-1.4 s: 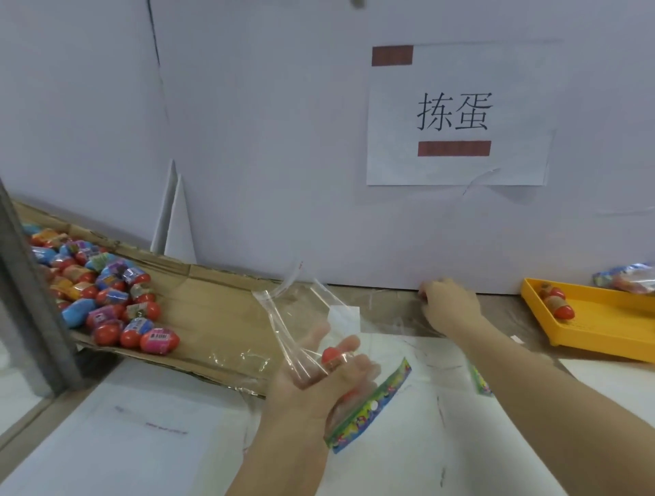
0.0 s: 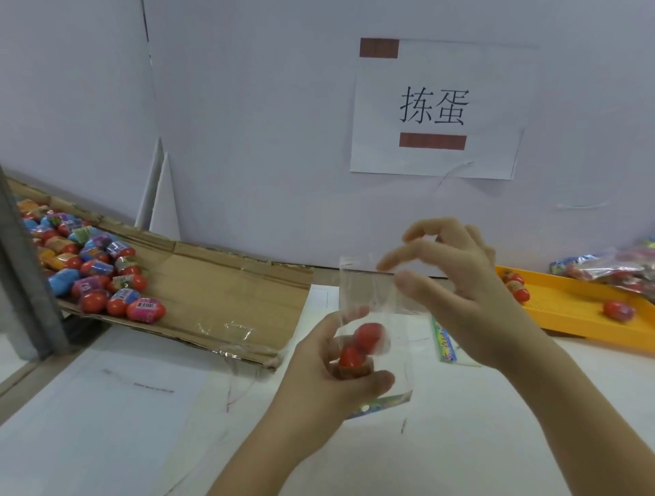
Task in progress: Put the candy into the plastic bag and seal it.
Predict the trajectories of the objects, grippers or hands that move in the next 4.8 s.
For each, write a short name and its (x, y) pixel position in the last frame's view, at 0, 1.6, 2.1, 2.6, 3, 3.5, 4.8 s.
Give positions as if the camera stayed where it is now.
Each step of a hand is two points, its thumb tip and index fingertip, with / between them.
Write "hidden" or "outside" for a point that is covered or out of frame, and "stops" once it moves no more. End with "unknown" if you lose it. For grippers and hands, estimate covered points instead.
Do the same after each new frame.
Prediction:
clear plastic bag with colorful header: (375, 343) hidden hidden (373, 353) (373, 366) (351, 356) (373, 361)
red candy egg with orange wrapper: (353, 361) hidden hidden (355, 365) (366, 397) (347, 386) (359, 401)
red candy egg with pink wrapper: (370, 339) hidden hidden (385, 382) (392, 383) (371, 369) (385, 389)
blue candy egg: (62, 281) hidden hidden (380, 287) (358, 342) (337, 334) (359, 356)

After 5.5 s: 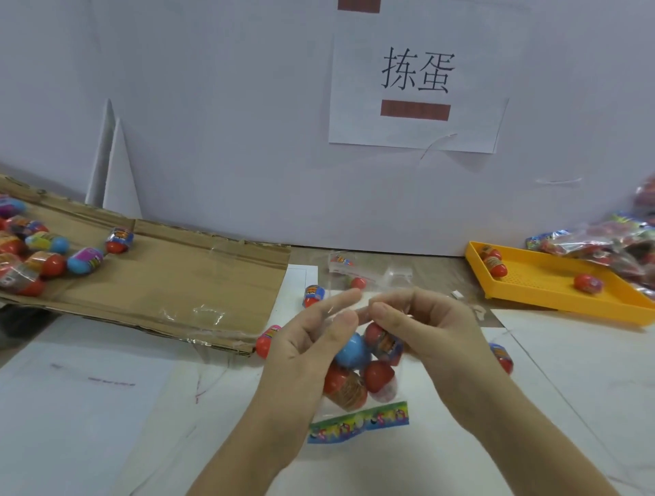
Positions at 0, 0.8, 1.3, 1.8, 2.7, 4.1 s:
clear plastic bag with colorful header: (361, 363) (395, 400) (368, 386) (334, 382) (373, 375) (390, 383)
red candy egg with orange wrapper: (345, 388) (346, 403) (347, 411) (318, 400) (352, 394) (364, 394)
red candy egg with pink wrapper: (381, 381) (393, 426) (386, 406) (351, 399) (394, 388) (414, 394)
blue candy egg: (352, 351) (382, 388) (349, 367) (322, 362) (354, 354) (368, 348)
red candy egg with blue wrapper: (384, 343) (404, 386) (382, 362) (352, 365) (390, 345) (413, 343)
left hand: (356, 322)/(368, 294) (379, 339)/(383, 292) (331, 315)/(342, 279) (305, 316)/(319, 296) (331, 312)/(357, 296) (333, 326)/(332, 347)
right hand: (365, 309)/(365, 309) (387, 303)/(387, 299) (462, 299)/(461, 299) (440, 327)/(438, 326) (391, 323)/(380, 315) (427, 327)/(444, 337)

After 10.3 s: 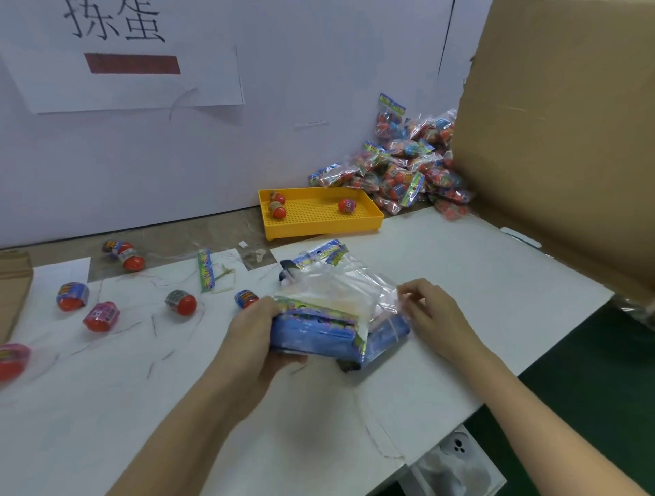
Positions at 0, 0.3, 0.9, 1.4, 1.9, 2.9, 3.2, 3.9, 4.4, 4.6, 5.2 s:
large bundle of plastic bags: (360, 297) (326, 277) (341, 304) (384, 270) (421, 263) stops
thin stack of plastic bags: (322, 312) (342, 333) (245, 368) (138, 324) (149, 339) (164, 339) (174, 338) (173, 343) (169, 325) (167, 335) (240, 273)
left hand: (282, 308)/(296, 312) (325, 344)/(328, 337) (209, 397)/(218, 344) (79, 369)/(80, 309) (89, 391)/(86, 325) (85, 422)/(112, 381) (69, 445)/(79, 455) (100, 442)/(121, 436) (119, 417)/(135, 380) (124, 461)/(130, 418) outside
right hand: (408, 301)/(397, 294) (372, 282)/(387, 285) (354, 290)/(399, 238) (381, 301)/(376, 266) (265, 315)/(286, 262) (139, 343)/(158, 308) (164, 327)/(178, 305) (157, 337)/(161, 318) (154, 319)/(164, 296) (148, 324)/(154, 304) (237, 257)/(225, 263)

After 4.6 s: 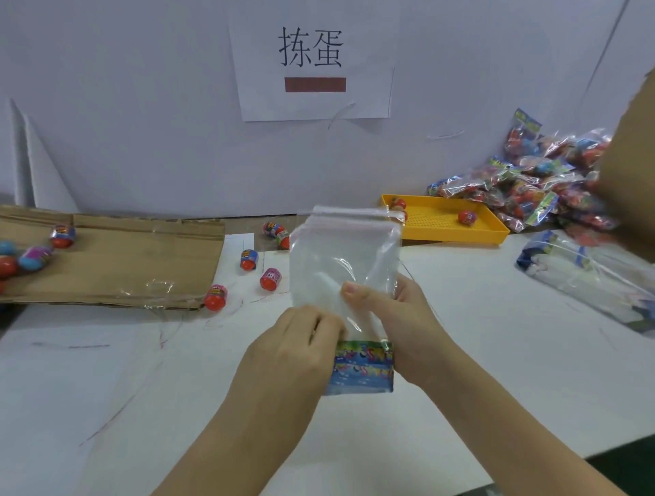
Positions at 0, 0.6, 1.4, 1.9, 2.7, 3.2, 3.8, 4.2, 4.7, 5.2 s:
red candy egg with green wrapper: (331, 273) (331, 273) (331, 273) (331, 273) (331, 273) (333, 264) (317, 281) (301, 297) (286, 241) (271, 265)
thin stack of plastic bags: (346, 297) (400, 259) (429, 273) (341, 303) (289, 323) stops
clear plastic bag with colorful header: hidden hidden hidden hidden (313, 315) (262, 280) (268, 288) (249, 306) (250, 305) (259, 314)
left hand: (313, 381)/(328, 350) (338, 416)/(303, 459) (335, 266)/(327, 255) (353, 302)/(319, 269) (301, 281)/(280, 242) (259, 274)/(258, 276) (281, 287)/(272, 280) (265, 277)/(270, 271) (259, 286)/(255, 270) (275, 291)/(274, 268)
right hand: (344, 284)/(340, 271) (402, 245)/(385, 250) (420, 292)/(417, 288) (316, 318)/(346, 278) (324, 283)/(309, 273) (329, 266)/(325, 248) (268, 254)/(256, 254) (260, 268)/(246, 265) (271, 246)/(268, 218) (250, 274)/(253, 255)

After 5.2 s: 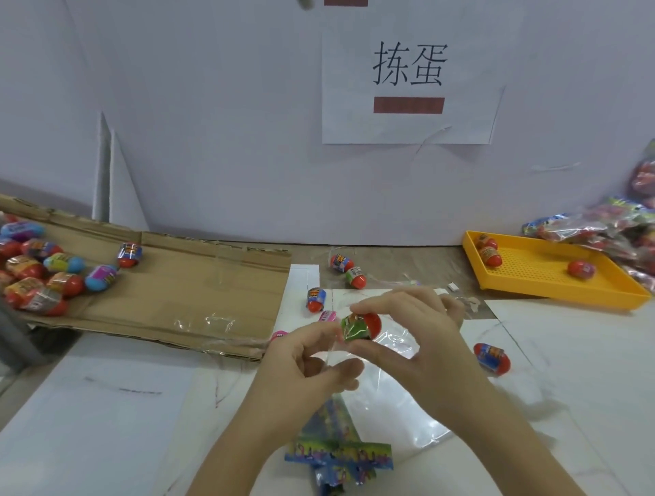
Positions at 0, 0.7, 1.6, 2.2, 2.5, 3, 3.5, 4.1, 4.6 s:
red candy egg with blue wrapper: (491, 358) (491, 358) (491, 358) (487, 353) (446, 276) (403, 325) (399, 335) (364, 346) (298, 345)
red candy egg with green wrapper: (360, 327) (353, 332) (340, 359) (306, 337) (333, 359) (355, 388) (350, 380) (344, 369) (322, 376)
clear plastic bag with colorful header: (343, 394) (336, 410) (340, 351) (304, 329) (341, 343) (361, 371) (359, 365) (360, 353) (330, 345)
left hand: (365, 365)/(363, 330) (363, 369)/(352, 307) (360, 347)/(345, 309) (329, 334)/(317, 295) (373, 377)/(340, 293) (389, 407)/(380, 319) (394, 398)/(372, 308) (384, 376)/(372, 317) (338, 336)/(342, 323)
right hand: (342, 347)/(343, 316) (353, 335)/(352, 315) (355, 325)/(351, 320) (466, 359)/(465, 330) (424, 286)/(442, 257) (397, 314)/(392, 298) (375, 333)/(385, 310) (371, 325)/(364, 312) (367, 310)/(365, 279)

